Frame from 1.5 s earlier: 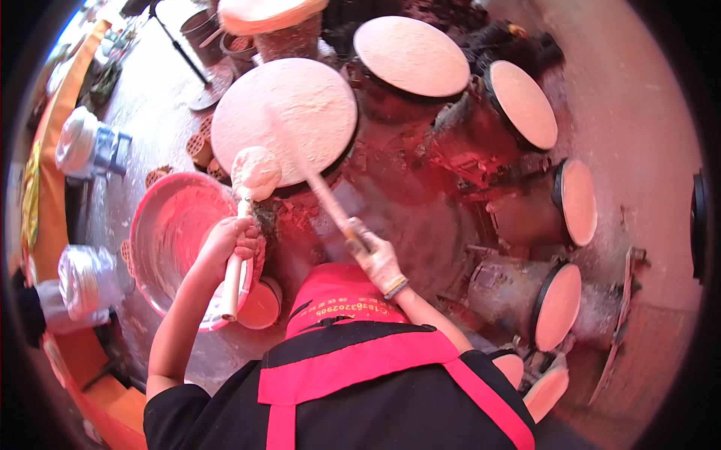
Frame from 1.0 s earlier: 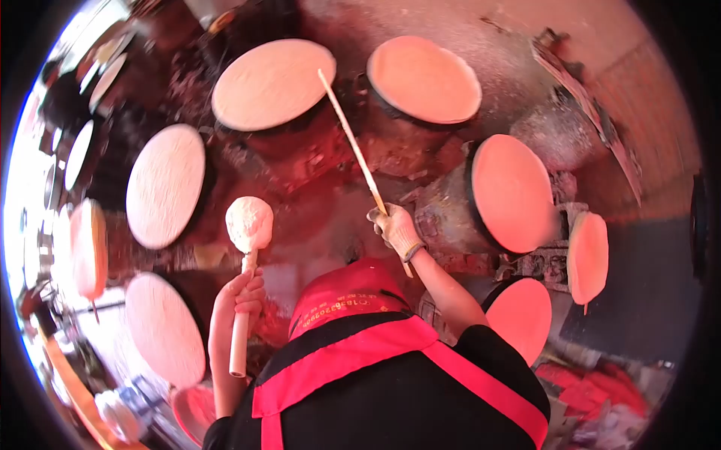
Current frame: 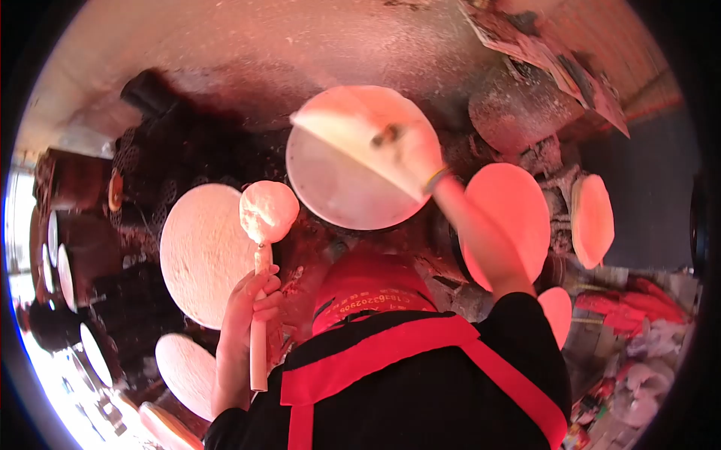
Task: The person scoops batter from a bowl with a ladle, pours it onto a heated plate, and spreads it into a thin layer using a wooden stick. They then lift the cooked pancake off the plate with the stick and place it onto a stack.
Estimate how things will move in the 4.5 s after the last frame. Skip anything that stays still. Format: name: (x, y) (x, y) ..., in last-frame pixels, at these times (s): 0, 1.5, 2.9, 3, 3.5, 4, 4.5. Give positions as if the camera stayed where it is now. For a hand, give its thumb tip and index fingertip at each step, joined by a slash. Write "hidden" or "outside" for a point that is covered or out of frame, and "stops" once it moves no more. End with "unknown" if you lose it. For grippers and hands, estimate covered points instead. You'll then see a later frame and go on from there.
ladle with wooden handle: (263, 256) (437, 175) (264, 226) (256, 233) (267, 264) (281, 274) (293, 270)
long flat wooden stick: (355, 155) (596, 224) (389, 173) (374, 169) (394, 174) (401, 163) (411, 149)
thin round pancake: (366, 126) (504, 228) stops
left hand: (263, 272)/(273, 269) (433, 180)/(437, 184) (281, 236)/(279, 249) (276, 241)/(275, 254) (287, 267)/(287, 270) (302, 277)/(305, 270) (314, 274)/(311, 261)
right hand: (388, 144)/(385, 145) (596, 235)/(586, 227) (381, 191)/(384, 183) (371, 174)/(373, 167) (401, 198)/(402, 186) (412, 176)/(406, 163) (424, 159)/(415, 150)

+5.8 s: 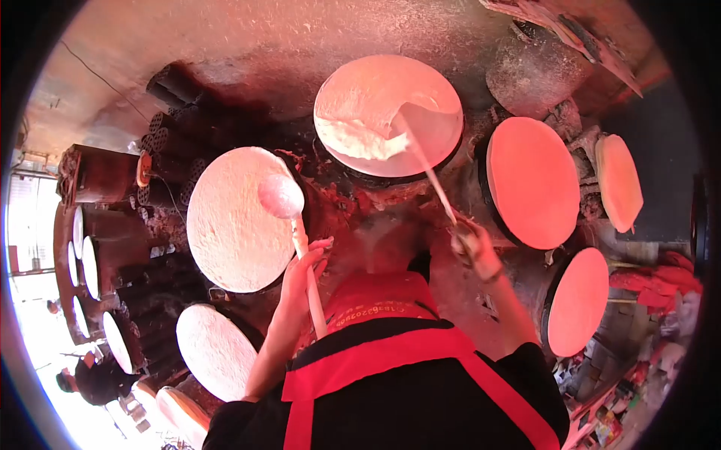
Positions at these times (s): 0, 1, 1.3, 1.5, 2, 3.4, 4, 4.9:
ladle with wooden handle: (299, 234) (281, 262) (309, 255) (332, 242) (371, 228) (378, 162) (339, 223) (455, 220)
long flat wooden stick: (433, 178) (367, 183) (421, 174) (391, 179) (454, 125) (427, 166) (396, 178) (493, 141)
left hand: (318, 256)/(323, 243) (301, 283)/(306, 269) (328, 277)/(332, 263) (353, 265)/(356, 250) (395, 248)/(393, 237) (390, 170)/(388, 171) (346, 228)/(345, 230) (451, 229)/(460, 229)
right hand: (460, 223)/(449, 212) (366, 195)/(366, 183) (432, 202)/(426, 194) (416, 207)/(408, 201) (460, 144)/(455, 131) (436, 203)/(432, 194) (422, 226)/(424, 210) (518, 189)/(521, 187)

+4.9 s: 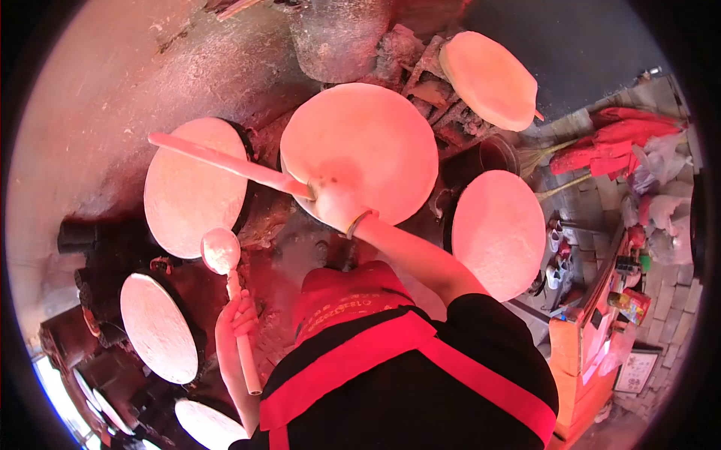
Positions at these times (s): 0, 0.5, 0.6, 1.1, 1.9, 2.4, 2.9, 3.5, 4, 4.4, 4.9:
ladle with wooden handle: (233, 287) (255, 229) (272, 232) (394, 328) outside outside (423, 438) outside outside outside outside
long flat wooden stick: (254, 171) (614, 78) (623, 85) (538, 117) outside outside outside outside outside outside (391, 365)
thin round pancake: (359, 152) (521, 55) (531, 40) (486, 78) hidden hidden hidden hidden hidden hidden (491, 79)
left hand: (234, 296)/(241, 292) (253, 237)/(262, 234) (270, 245)/(276, 240) (390, 343)/(402, 330) outside outside/(442, 449) (421, 438)/(421, 439) outside outside outside outside
right hand: (310, 196)/(319, 187) (607, 54)/(603, 57) (604, 73)/(601, 77) (521, 118)/(520, 117) outside outside outside outside outside outside (461, 362)/(453, 358)

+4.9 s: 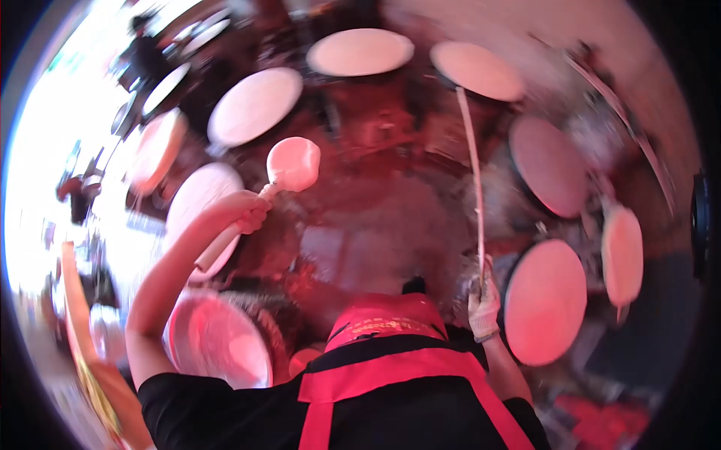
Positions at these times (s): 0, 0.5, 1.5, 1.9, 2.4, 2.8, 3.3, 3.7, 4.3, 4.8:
ladle with wooden handle: (265, 197) (577, 106) (586, 111) (521, 91) (509, 83) (512, 91) (511, 99) (510, 105) (493, 116) (495, 114)
long flat wooden stick: (477, 186) (600, 138) (562, 178) (561, 169) (565, 181) (558, 152) (560, 161) (564, 167) (566, 164) (567, 203)
left hand: (269, 204)/(262, 206) (573, 108)/(576, 102) (585, 118)/(582, 118) (520, 101)/(512, 97) (510, 95)/(507, 95) (514, 105)/(513, 105) (516, 115)/(515, 117) (515, 117)/(512, 121) (497, 124)/(497, 129) (500, 122)/(497, 124)
right hand: (475, 282)/(485, 261) (602, 186)/(605, 173) (554, 176)/(556, 183) (552, 160)/(554, 170) (549, 176)/(551, 185) (554, 155)/(554, 159) (557, 169)/(556, 170) (562, 180)/(562, 178) (572, 189)/(566, 184) (572, 216)/(567, 212)

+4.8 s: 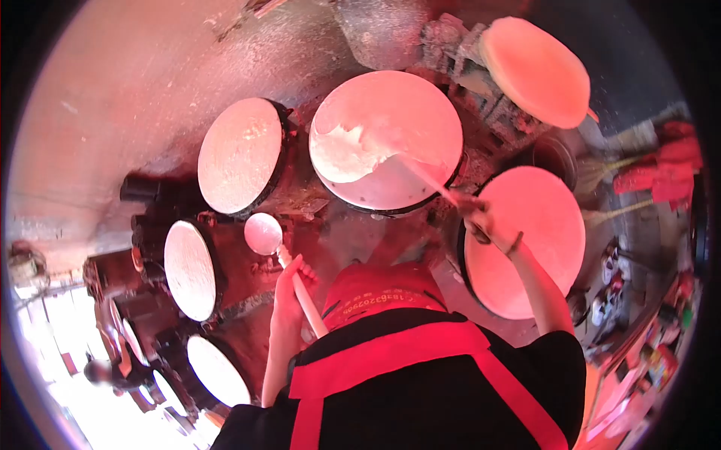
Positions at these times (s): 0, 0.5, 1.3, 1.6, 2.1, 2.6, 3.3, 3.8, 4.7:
ladle with wooden handle: (285, 261) (256, 239) (232, 264) (236, 264) (265, 263) (306, 270) (342, 225) (296, 238) (292, 259)
long flat wooden stick: (442, 191) (395, 236) (339, 211) (305, 200) (357, 210) (427, 208) (440, 192) (417, 249) (477, 233)
left hand: (298, 256)/(299, 264) (267, 249)/(271, 248) (242, 279)/(247, 269) (247, 280)/(252, 270) (280, 277)/(284, 271) (314, 280)/(318, 277) (349, 226)/(347, 230) (292, 238)/(301, 246) (290, 255)/(295, 262)
right hand: (462, 203)/(452, 196) (396, 278)/(393, 264) (334, 219)/(344, 210) (311, 220)/(313, 218) (370, 246)/(371, 232) (419, 231)/(420, 216) (433, 242)/(436, 229) (417, 272)/(419, 245) (461, 285)/(457, 281)

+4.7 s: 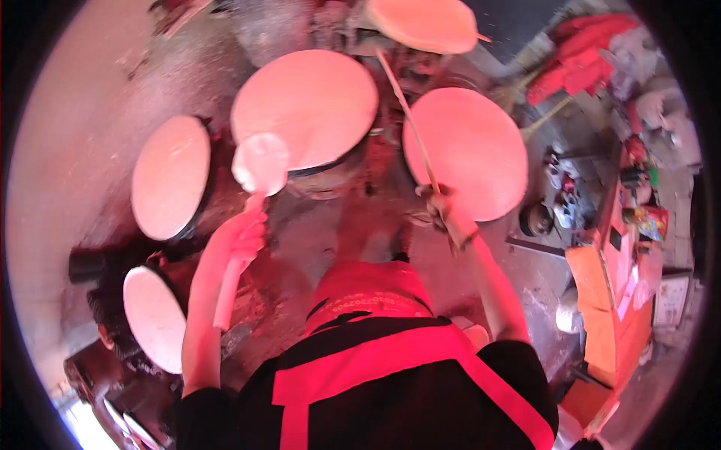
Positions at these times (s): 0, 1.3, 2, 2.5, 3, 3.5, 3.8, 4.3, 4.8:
ladle with wooden handle: (251, 214) (383, 107) (296, 51) (509, 105) (509, 167) (516, 129) (443, 220) (436, 236) (420, 256)
long flat wooden stick: (418, 141) outside (394, 25) (523, 94) (540, 188) (523, 158) (519, 187) (526, 185) (512, 185)
thin round pancake: (465, 153) (507, 45) (420, 16) stops
left hand: (247, 210)/(255, 217) (375, 108)/(389, 110) (294, 56)/(300, 62) (512, 113)/(504, 102) (513, 165)/(508, 159) (521, 133)/(519, 145) (457, 234)/(451, 237) (451, 249)/(444, 254) (437, 260)/(434, 264)
right hand: (426, 193)/(420, 194) (544, 1)/outside (428, 40)/(429, 31) (571, 169)/(564, 147) (546, 234)/(543, 221) (528, 170)/(518, 161) (514, 207)/(511, 197) (520, 203)/(515, 195) (525, 198)/(516, 192)

